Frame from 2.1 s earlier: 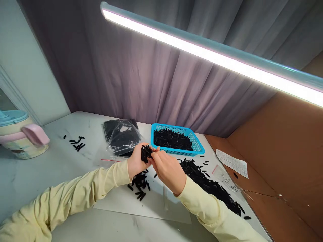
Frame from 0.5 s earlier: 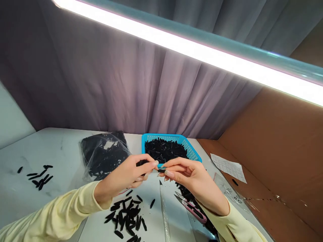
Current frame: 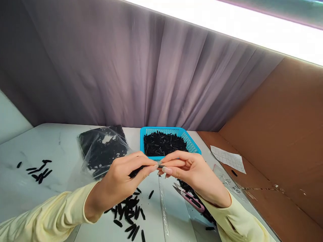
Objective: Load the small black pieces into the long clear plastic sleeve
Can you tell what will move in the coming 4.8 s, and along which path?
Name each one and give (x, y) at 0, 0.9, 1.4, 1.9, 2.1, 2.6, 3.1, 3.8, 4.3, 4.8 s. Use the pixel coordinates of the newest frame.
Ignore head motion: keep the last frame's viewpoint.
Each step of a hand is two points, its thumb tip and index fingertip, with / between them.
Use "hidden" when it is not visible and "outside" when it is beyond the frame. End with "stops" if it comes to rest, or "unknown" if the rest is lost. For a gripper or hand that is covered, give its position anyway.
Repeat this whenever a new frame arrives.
bunch of small black pieces: (136, 172) (138, 180) (139, 183) (134, 178) (136, 178) (137, 178) (137, 163) (134, 179) (133, 177) (134, 176)
small black piece: (160, 166) (160, 166) (155, 162) (156, 161) (154, 163) (157, 164) hidden hidden hidden hidden
left hand: (152, 167)/(159, 168) (152, 171)/(162, 171) (150, 172)/(157, 176) (148, 169)/(157, 165) (149, 169)/(158, 161) (149, 169)/(159, 164) (156, 160)/(161, 160) (155, 159)/(146, 173) (154, 157)/(145, 174) (155, 158)/(142, 176)
right hand: (162, 168)/(162, 164) (161, 162)/(162, 162) (158, 164)/(148, 169) (161, 156)/(152, 169) (161, 158)/(151, 172) (160, 159)/(153, 178) (167, 145)/(165, 140) (154, 167)/(146, 161) (162, 160)/(155, 157) (160, 162)/(153, 158)

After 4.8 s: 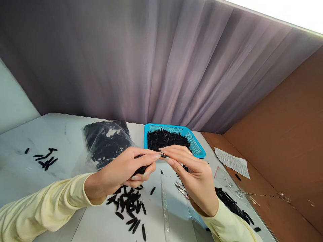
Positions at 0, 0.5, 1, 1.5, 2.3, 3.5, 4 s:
bunch of small black pieces: (141, 170) (140, 171) (141, 170) (142, 170) (141, 167) (143, 172) (152, 173)
left hand: (163, 154)/(149, 171) (161, 155)/(148, 171) (162, 154)/(146, 172) (162, 157)/(145, 176) (160, 159)/(167, 154) (160, 157)/(152, 174) (163, 157)/(158, 172)
right hand: (168, 159)/(161, 154) (172, 159)/(161, 154) (170, 159)/(161, 157) (169, 160)/(161, 160) (170, 162)/(161, 157) (156, 172)/(155, 164) (155, 177)/(153, 171)

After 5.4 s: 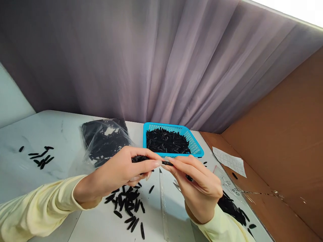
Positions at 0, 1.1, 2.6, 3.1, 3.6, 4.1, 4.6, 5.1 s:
left hand: (162, 161)/(164, 165) (158, 159)/(162, 159) (158, 155)/(162, 150) (158, 156)/(163, 153) (156, 158)/(164, 155) (156, 160)/(164, 152) (156, 159)/(162, 152) (157, 160)/(161, 146)
right hand: (169, 165)/(167, 163) (169, 158)/(163, 171) (155, 170)/(152, 175) (166, 153)/(171, 180) (166, 153)/(169, 182) (167, 154)/(164, 174) (164, 160)/(156, 167) (171, 143)/(168, 135)

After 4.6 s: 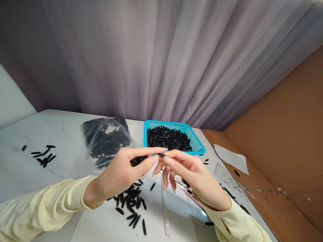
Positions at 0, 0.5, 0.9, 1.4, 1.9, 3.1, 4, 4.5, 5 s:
bunch of small black pieces: (138, 161) (142, 161) (147, 171) (150, 169) (146, 173) (114, 188) (110, 171) (147, 161) (150, 166)
small black piece: hidden hidden hidden hidden (165, 163) (139, 198) hidden hidden hidden
left hand: (157, 157)/(164, 150) (158, 158)/(162, 144) (161, 168)/(166, 139) (161, 172)/(163, 141) (164, 155)/(170, 139) (137, 185)/(155, 151) (127, 158)/(123, 157) (159, 149)/(150, 153) unknown
right hand: (166, 158)/(157, 165) (173, 141)/(170, 133) (161, 161)/(151, 158) (160, 166)/(154, 173) (170, 159)/(165, 173) (143, 208)/(145, 206) (157, 128)/(155, 127) (150, 175)/(139, 177) (156, 158)/(154, 164)

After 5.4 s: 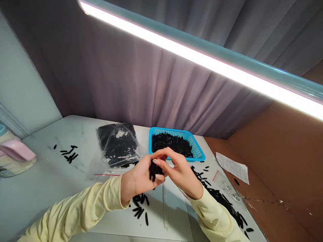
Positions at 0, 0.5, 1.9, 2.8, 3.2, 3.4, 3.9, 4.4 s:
bunch of small black pieces: (155, 169) (155, 168) (153, 167) (152, 164) (151, 162) (153, 162) (151, 171) (153, 166)
left hand: (162, 159)/(159, 158) (168, 158)/(166, 161) (169, 152)/(164, 167) (168, 149)/(163, 163) (166, 146)/(162, 158) (166, 147)/(164, 158) (167, 153)/(161, 161) (168, 155)/(161, 159)
right hand: (156, 159)/(152, 158) (170, 150)/(170, 148) (176, 151)/(173, 165) (176, 154)/(172, 158) (177, 143)/(175, 140) (170, 157)/(167, 155) (158, 164)/(158, 168) (159, 160)/(157, 163)

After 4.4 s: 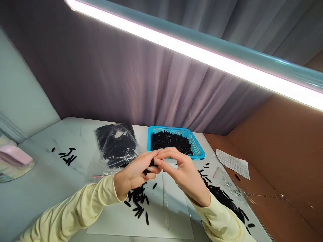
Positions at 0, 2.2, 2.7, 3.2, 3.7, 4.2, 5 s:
bunch of small black pieces: (151, 165) (150, 170) (151, 171) (149, 166) (146, 158) (151, 164) (152, 167)
left hand: (166, 154)/(159, 157) (159, 161)/(153, 160) (160, 162)/(153, 161) unknown
right hand: (157, 159)/(155, 162) (152, 174)/(146, 172) (154, 168)/(148, 170) (159, 158)/(155, 163) (172, 149)/(169, 151) (171, 152)/(168, 150) (170, 151)/(170, 166)

